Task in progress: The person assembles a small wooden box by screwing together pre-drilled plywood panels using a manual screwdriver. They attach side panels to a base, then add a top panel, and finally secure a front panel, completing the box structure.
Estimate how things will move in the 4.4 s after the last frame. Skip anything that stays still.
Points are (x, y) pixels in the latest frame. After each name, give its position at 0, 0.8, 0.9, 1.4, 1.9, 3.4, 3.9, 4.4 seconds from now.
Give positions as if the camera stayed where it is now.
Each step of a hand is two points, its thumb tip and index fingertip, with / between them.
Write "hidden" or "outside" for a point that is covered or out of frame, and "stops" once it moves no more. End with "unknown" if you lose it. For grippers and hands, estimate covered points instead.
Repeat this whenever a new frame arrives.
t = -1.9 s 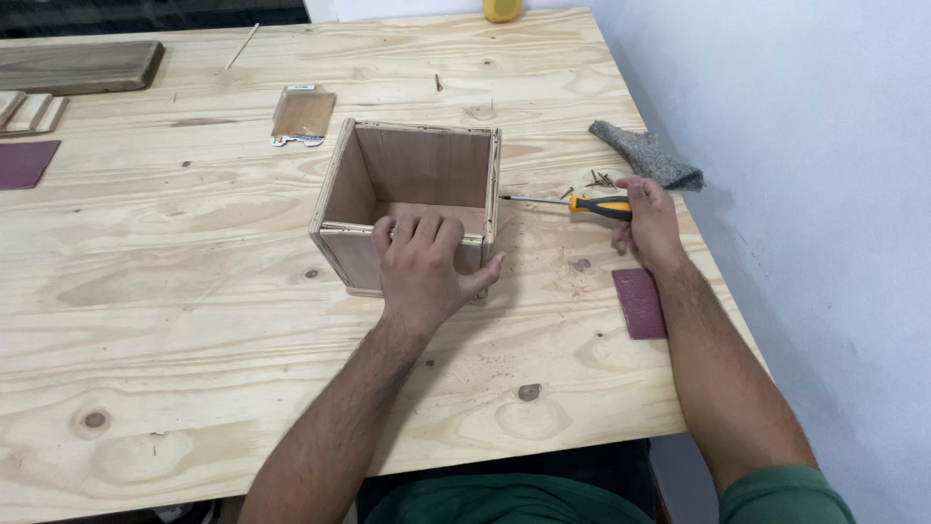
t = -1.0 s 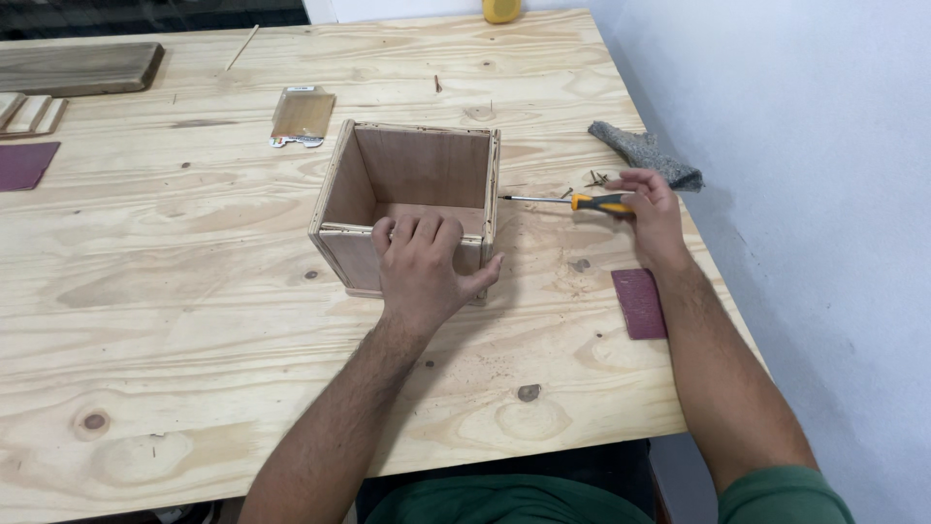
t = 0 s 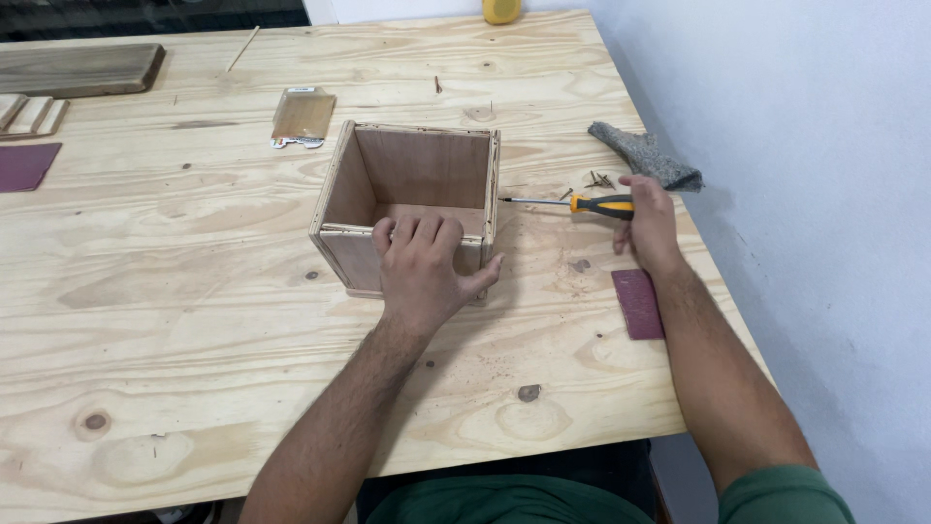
yellow and black screwdriver: (582, 204) (582, 208) (584, 206) (574, 185) (525, 194) (558, 181) (572, 179) (608, 177)
plywood box: (412, 204) (411, 203) (411, 203) (412, 204) (410, 206) (409, 206) (408, 208) (455, 198)
pre-drilled plywood panel: (492, 189) (492, 189) (491, 190) (492, 188) (490, 189) (490, 191) (488, 197) (458, 166)
small wood screw: (503, 198) (505, 198) (504, 199) (503, 198) (504, 205) (530, 195) hidden hidden
left hand: (499, 256)/(458, 243) (496, 257)/(460, 243) (495, 260)/(459, 243) (499, 256)/(460, 243) (497, 259)/(458, 247) (497, 258)/(456, 247) (490, 251)/(454, 245) (384, 172)/(373, 192)
right hand: (640, 184)/(624, 184) (625, 185)/(611, 192) (622, 189)/(618, 191) (588, 210)/(581, 181) (507, 194)/(506, 208) (543, 197)/(542, 200) (559, 183)/(562, 183) (613, 198)/(608, 173)

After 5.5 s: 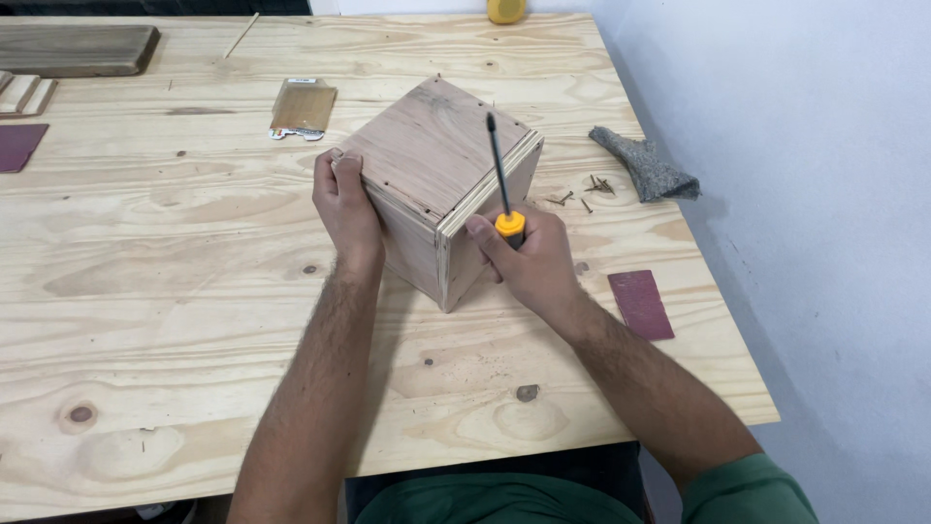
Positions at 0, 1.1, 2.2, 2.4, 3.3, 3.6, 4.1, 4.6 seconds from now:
yellow and black screwdriver: (509, 221) (591, 198) (659, 140) (648, 153) (641, 152) (639, 153) stops
left hand: (357, 159)/(358, 159) (353, 157)/(354, 137) (362, 183)/(362, 156) stops
right hand: (474, 222)/(479, 242) (577, 209)/(592, 199) (719, 106)/(736, 114) (719, 124)/(726, 136) (715, 135)/(722, 143) (711, 136)/(717, 144) (706, 145)/(692, 148) (731, 149)/(691, 147)

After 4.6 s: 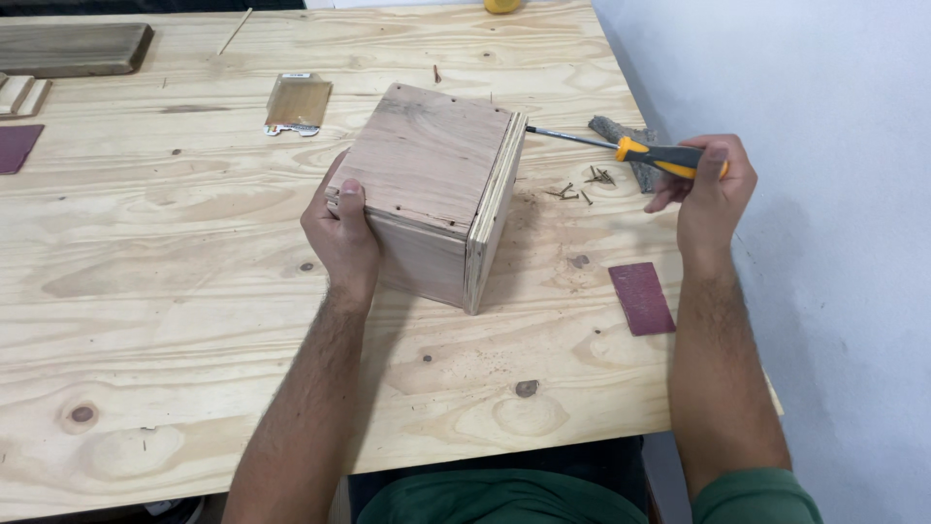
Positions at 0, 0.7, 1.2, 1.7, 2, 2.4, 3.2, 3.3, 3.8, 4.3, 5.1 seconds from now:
right hand: (731, 141)/(691, 139) (703, 139)/(696, 143) (701, 146)/(713, 141) (688, 150)/(710, 142) (693, 142)/(696, 143) (710, 138)/(691, 143) (718, 138)/(698, 131) (707, 136)/(685, 147) (698, 141)/(711, 135) (684, 162)/(734, 136) (691, 171)/(738, 132)

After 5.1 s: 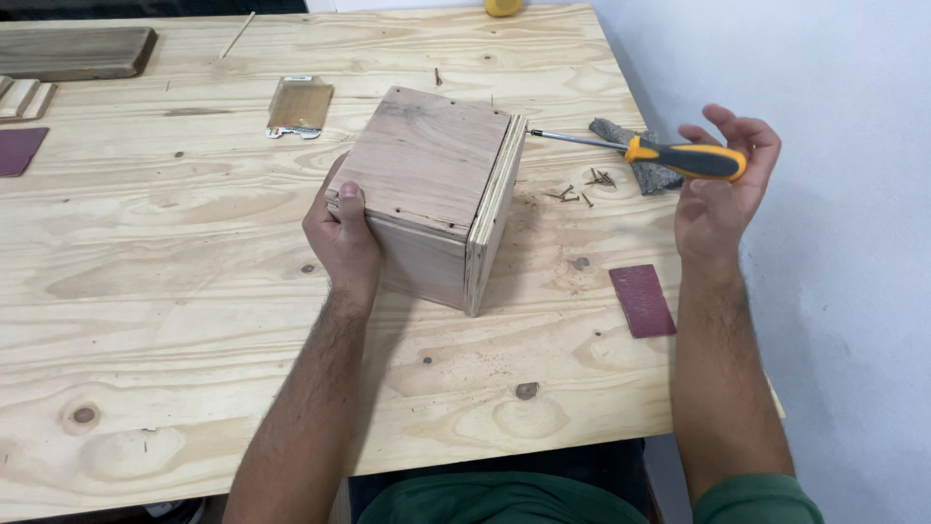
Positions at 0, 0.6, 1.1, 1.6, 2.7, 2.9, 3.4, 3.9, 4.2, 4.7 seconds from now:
yellow and black screwdriver: (642, 150) (639, 150) (668, 149) (584, 140) (573, 209) (579, 218) (608, 218) (617, 317) (681, 230) (602, 216)
plywood box: (429, 201) (430, 200) (428, 201) (426, 203) (430, 207) (434, 226) (434, 226) (434, 226) (452, 189) (443, 205)
pre-drilled plywood panel: (425, 157) (425, 157) (425, 157) (424, 160) (427, 159) (400, 145) (252, 160) (531, 132) (630, 65) (540, 145)
small wood screw: (532, 131) (533, 131) (529, 132) (529, 132) (557, 222) stops
left hand: (351, 187)/(349, 157) (351, 186)/(350, 156) (350, 185)/(350, 157) (350, 188)/(348, 158) (350, 178)/(352, 204) (319, 167)/(329, 172) (190, 218)/(207, 232) (448, 221)/(456, 218) (522, 240)/(494, 211) (495, 273)/(466, 229)
right hand: (691, 173)/(738, 133) (735, 144)/(730, 120) (741, 140)/(762, 131) (550, 117)/(545, 129) (572, 220)/(574, 219) (571, 225)/(576, 217) (586, 213)/(592, 207) (601, 216)/(576, 190) (694, 119)/(683, 123) (576, 148)/(583, 160)

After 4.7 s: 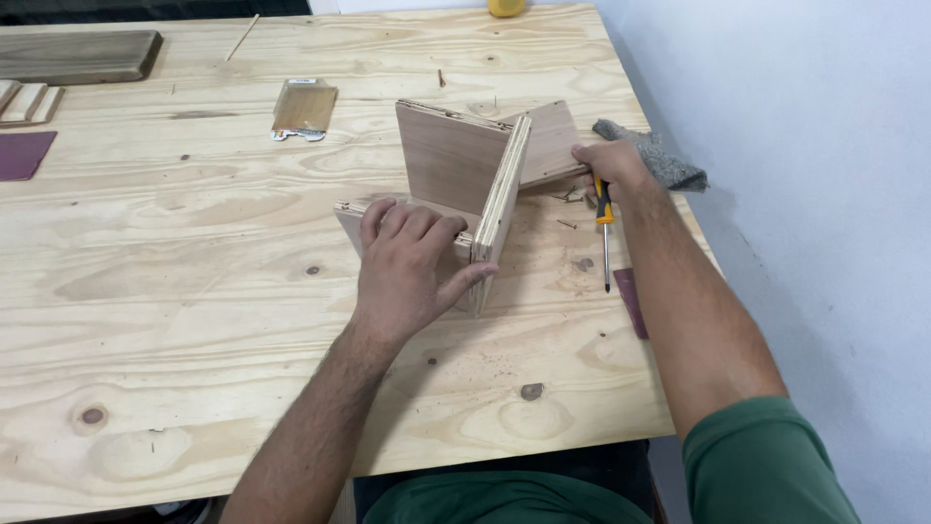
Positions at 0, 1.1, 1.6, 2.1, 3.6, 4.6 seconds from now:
yellow and black screwdriver: (604, 215) (643, 233) (583, 220) (583, 251) (582, 257) (576, 258)
plywood box: (444, 204) (444, 202) (432, 197) (428, 197) (423, 194) (421, 194)
left hand: (495, 271)/(467, 228) (504, 276)/(475, 223) (495, 265)/(466, 213) (469, 278)/(468, 203) (470, 270)/(468, 200) (465, 271)/(463, 206)
right hand: (578, 147)/(584, 159) (689, 171)/(681, 168) (651, 180)/(629, 198) (650, 210)/(638, 226) (646, 236)/(647, 225) (624, 233)/(613, 242)

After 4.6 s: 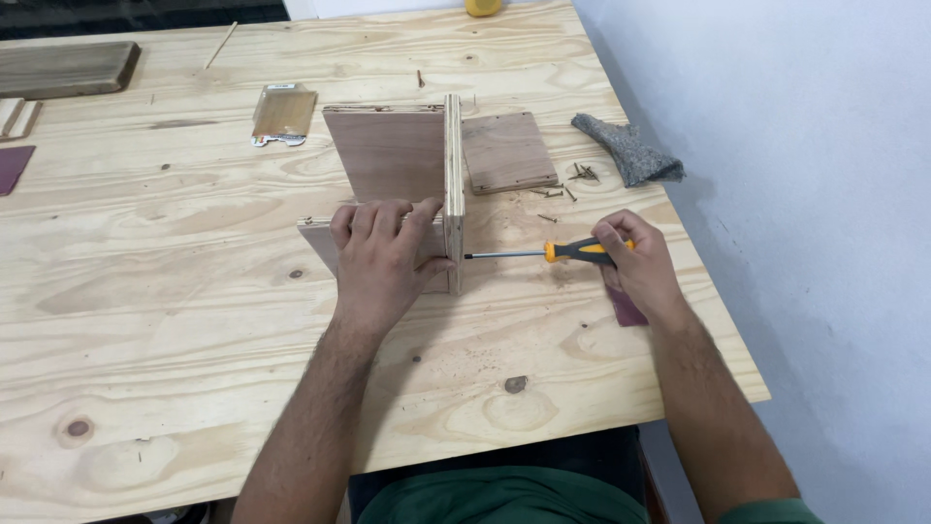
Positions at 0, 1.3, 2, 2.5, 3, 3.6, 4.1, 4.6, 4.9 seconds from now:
yellow and black screwdriver: (557, 252) (562, 248) (562, 248) (562, 249) (589, 242) (527, 252) (534, 255) stops
left hand: (447, 268)/(440, 204) (474, 248)/(437, 214) stops
right hand: (603, 225)/(593, 234) (605, 238)/(612, 221) (609, 225)/(614, 218) (620, 240)/(612, 210) (633, 220)/(636, 220) (540, 279)/(545, 261) (472, 252)/(473, 268) (472, 248)/(469, 257) (470, 261)/(471, 249)

